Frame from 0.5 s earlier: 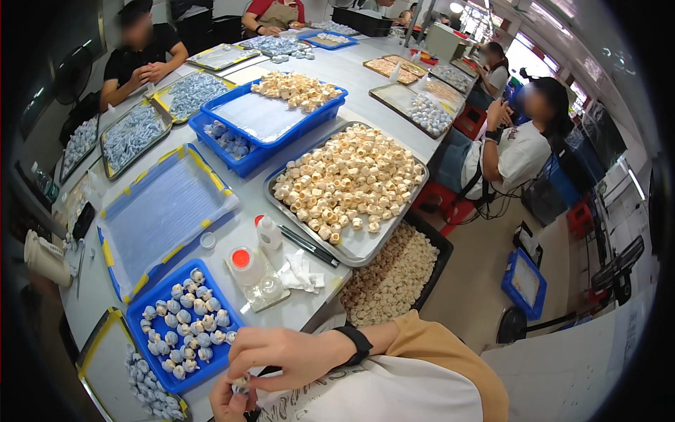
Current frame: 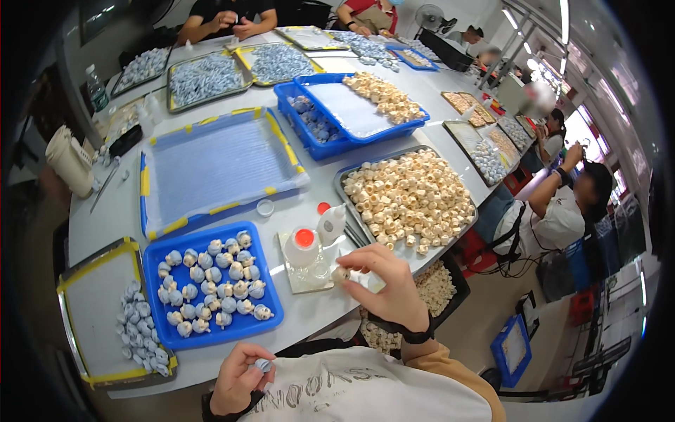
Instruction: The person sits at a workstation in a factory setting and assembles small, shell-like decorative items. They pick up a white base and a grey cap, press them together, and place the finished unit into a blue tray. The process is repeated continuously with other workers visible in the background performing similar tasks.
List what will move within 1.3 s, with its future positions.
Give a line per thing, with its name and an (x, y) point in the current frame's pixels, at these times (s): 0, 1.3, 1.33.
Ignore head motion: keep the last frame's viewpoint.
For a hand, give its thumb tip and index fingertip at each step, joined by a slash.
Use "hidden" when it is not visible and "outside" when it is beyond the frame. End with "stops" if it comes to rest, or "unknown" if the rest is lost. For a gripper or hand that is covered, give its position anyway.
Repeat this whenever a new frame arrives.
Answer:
left hand: (258, 366)/(269, 355) (271, 367)/(264, 339) (271, 366)/(264, 338)

